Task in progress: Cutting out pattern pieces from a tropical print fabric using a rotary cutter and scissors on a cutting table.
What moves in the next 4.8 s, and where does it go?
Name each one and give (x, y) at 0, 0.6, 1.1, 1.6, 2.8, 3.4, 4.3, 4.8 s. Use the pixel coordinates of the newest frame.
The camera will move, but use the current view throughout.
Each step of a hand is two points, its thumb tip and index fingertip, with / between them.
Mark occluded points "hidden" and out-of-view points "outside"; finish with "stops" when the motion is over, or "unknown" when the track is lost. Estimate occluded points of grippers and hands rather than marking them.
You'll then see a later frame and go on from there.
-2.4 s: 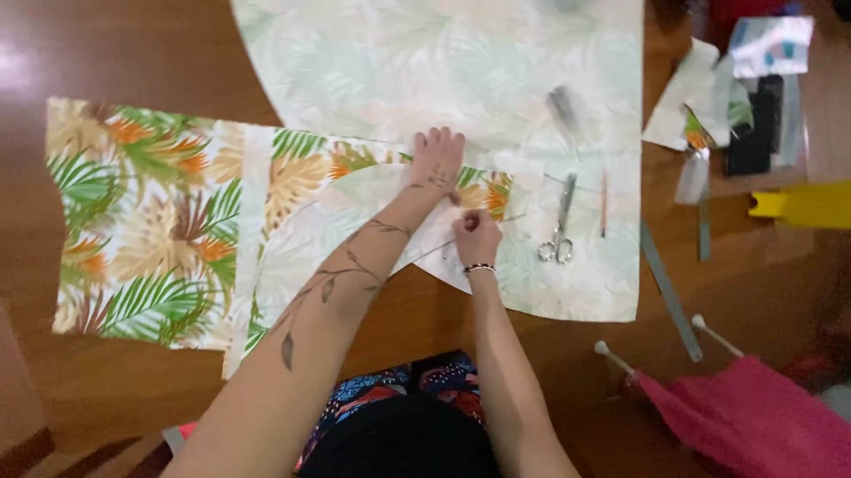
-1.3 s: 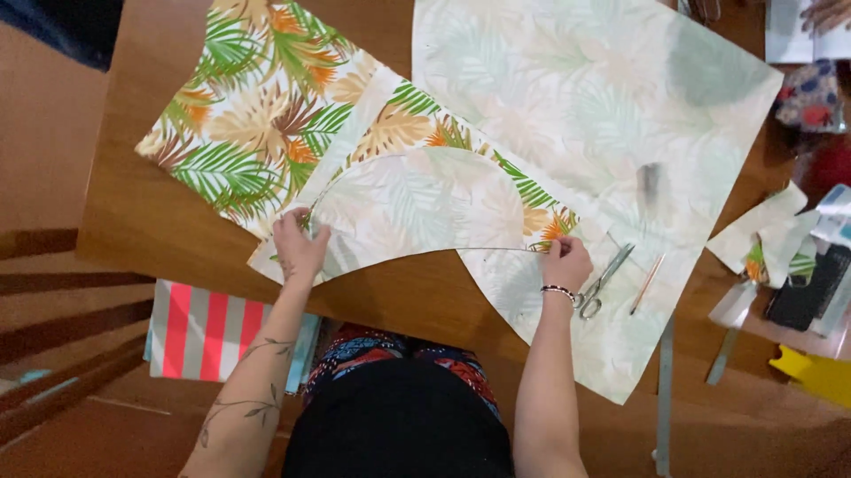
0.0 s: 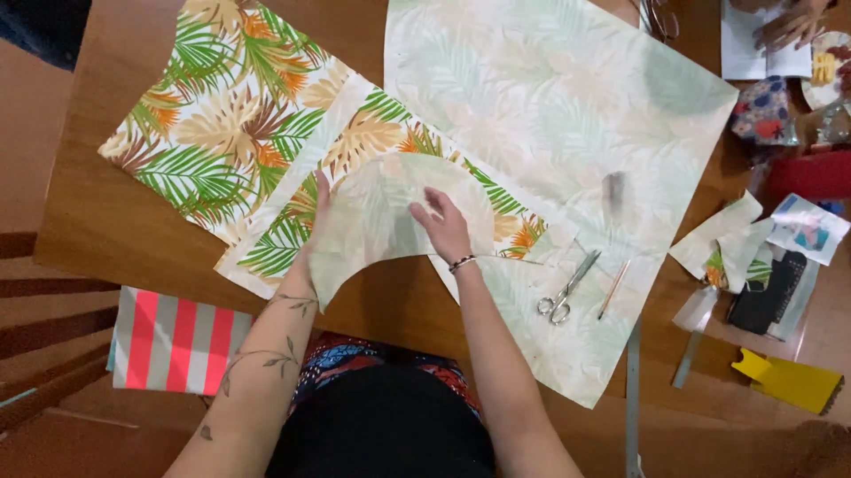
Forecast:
small curved tropical print fabric piece: (396, 212) (424, 249) (434, 228) (434, 232) (450, 220) (456, 227) (430, 254) (417, 234)
left hand: (316, 171)/(385, 168) (398, 188)/(394, 147) (397, 221)/(389, 201) (390, 215)/(388, 206) (468, 268)/(468, 240) (456, 232)/(453, 202) (460, 224)/(467, 209) (415, 202)/(417, 202)
right hand: (407, 204)/(425, 190) (481, 212)/(474, 203) (480, 208)/(474, 210) (486, 220)/(485, 222) (482, 277)/(487, 279) (493, 279)/(491, 280) (469, 218)/(479, 194) (479, 210)/(483, 206)

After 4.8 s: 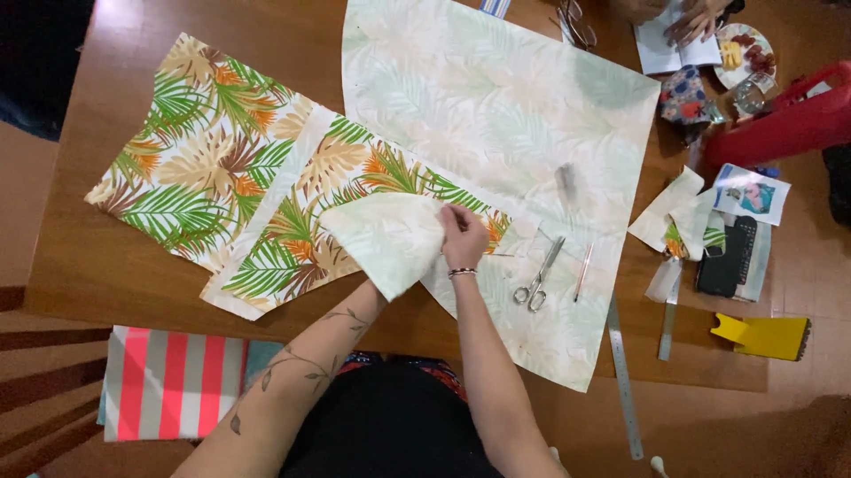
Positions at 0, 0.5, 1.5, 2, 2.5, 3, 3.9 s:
small curved tropical print fabric piece: (391, 239) (440, 214) (465, 124) (466, 115) (464, 119) (466, 117) (471, 115)
left hand: (385, 211)/(388, 212) (437, 218)/(419, 192) (408, 101)/(405, 91) (478, 111)/(482, 77) (438, 87)/(453, 73) (476, 109)/(480, 76) (447, 71)/(441, 78)
right hand: (443, 209)/(447, 205) (458, 210)/(467, 201) (538, 161)/(555, 149) (480, 116)/(504, 98) (449, 83)/(456, 74) (475, 86)/(485, 83) (525, 128)/(535, 139)

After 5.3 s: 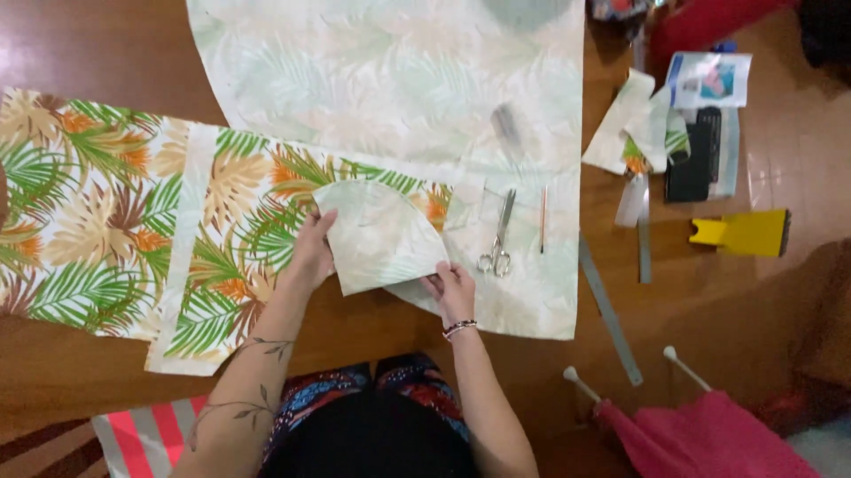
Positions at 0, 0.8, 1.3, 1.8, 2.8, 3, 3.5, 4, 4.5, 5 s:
small curved tropical print fabric piece: (375, 236) (388, 245) (392, 246) (393, 245) (386, 245) (387, 243) (388, 245) stops
silver metal scissors: (500, 239) (500, 239) (501, 238) (505, 279) (451, 312) (450, 313) (452, 317) (453, 313) stops
left hand: (338, 212)/(333, 213) (432, 283)/(431, 291) (443, 282)/(432, 276) (448, 283)/(428, 266) (441, 284)/(425, 275) (441, 285)/(426, 278) (442, 285)/(429, 279) (443, 288)/(431, 281) (438, 314)/(436, 325) (359, 286)/(355, 282)
right hand: (440, 260)/(439, 260) (451, 291)/(453, 292) (504, 263)/(507, 263) (489, 298)/(497, 300) (433, 332)/(446, 355) (433, 333)/(447, 357) (433, 335)/(450, 360) (434, 334)/(449, 356) (436, 330)/(453, 349) (432, 328)/(453, 349)

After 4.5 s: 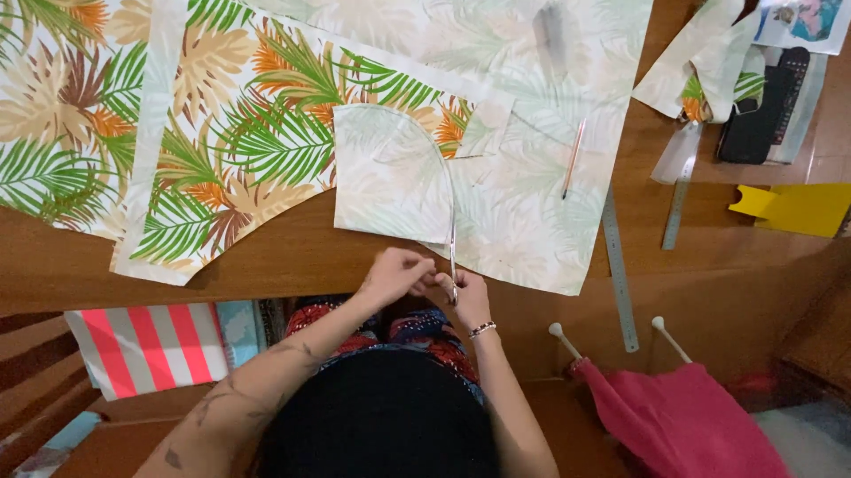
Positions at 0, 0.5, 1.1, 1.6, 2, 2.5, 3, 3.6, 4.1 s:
small curved tropical print fabric piece: (391, 175) (389, 178) (387, 181) (386, 180) (386, 178) (390, 182) (412, 240) (433, 245) (437, 250)
silver metal scissors: (453, 252) (452, 252) (450, 251) (449, 251) (453, 255) (445, 276) (404, 329) (392, 313) (385, 315)
left hand: (437, 256)/(432, 268) (352, 215)/(347, 209) (366, 203)/(372, 182) (405, 196)/(397, 158) (419, 211)/(425, 171) (422, 239)/(434, 189) (410, 295)/(445, 268) (421, 290)/(450, 289) (409, 303)/(438, 307)
right hand: (431, 274)/(447, 295) (428, 271)/(447, 296) (427, 270)/(447, 296) (427, 272)/(447, 297) (430, 276)/(449, 302) (420, 293)/(438, 314) (374, 332)/(378, 345) (367, 310)/(370, 320) (357, 322)/(353, 312)

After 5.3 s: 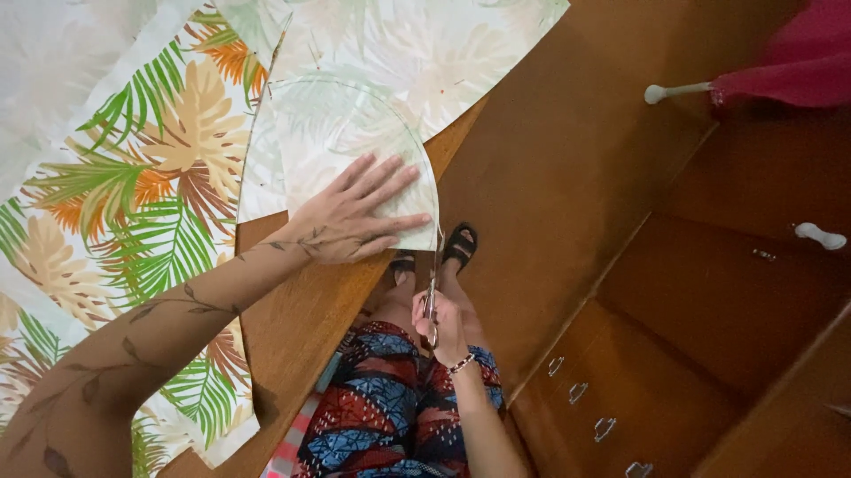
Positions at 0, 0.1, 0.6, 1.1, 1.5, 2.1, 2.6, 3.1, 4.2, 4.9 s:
silver metal scissors: (433, 289) (434, 290) (435, 285) (434, 284) (436, 280) (436, 278) (436, 280) (438, 266) stops
right hand: (416, 329)/(416, 324) (414, 328)/(417, 324) (411, 317)/(420, 317) (405, 311)/(420, 321) (413, 318)/(425, 314) (407, 306)/(422, 314) (407, 306)/(424, 315) (415, 288)/(426, 297) (423, 298)/(432, 292) (418, 288)/(428, 293)

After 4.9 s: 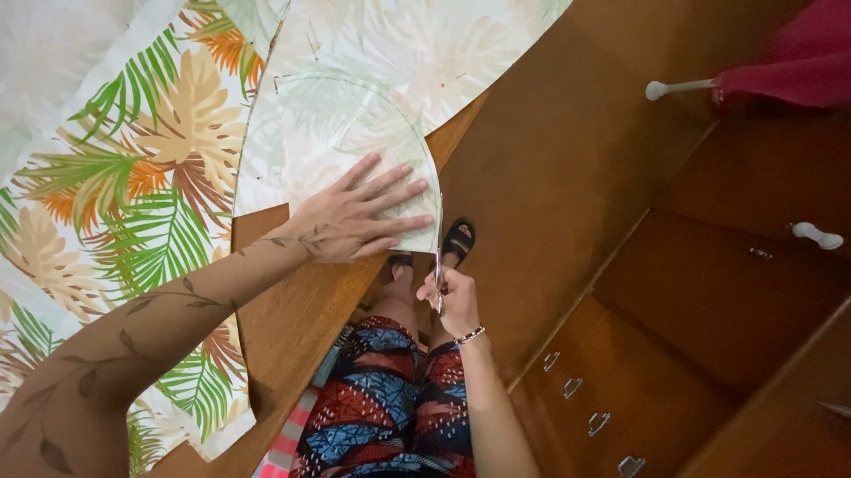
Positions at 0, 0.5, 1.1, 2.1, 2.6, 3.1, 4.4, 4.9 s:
small curved tropical print fabric piece: (356, 165) (357, 165) (361, 169) (360, 169) (362, 168) (357, 179) (313, 147) (365, 104)
silver metal scissors: (439, 263) (439, 263) (440, 250) (441, 250) (442, 252) (493, 248) outside outside
left hand: (398, 243)/(434, 222) (398, 244)/(434, 223) (398, 248)/(436, 219) (397, 248)/(434, 217) (397, 248)/(435, 218) (406, 272)/(424, 217) (267, 139)/(232, 116) (259, 180)/(253, 174)
right hand: (414, 285)/(424, 289) (412, 292)/(425, 295) (415, 280)/(429, 279) (420, 280)/(432, 280) (414, 276)/(426, 283) (458, 269)/(472, 271) (292, 84)/(317, 30) outside

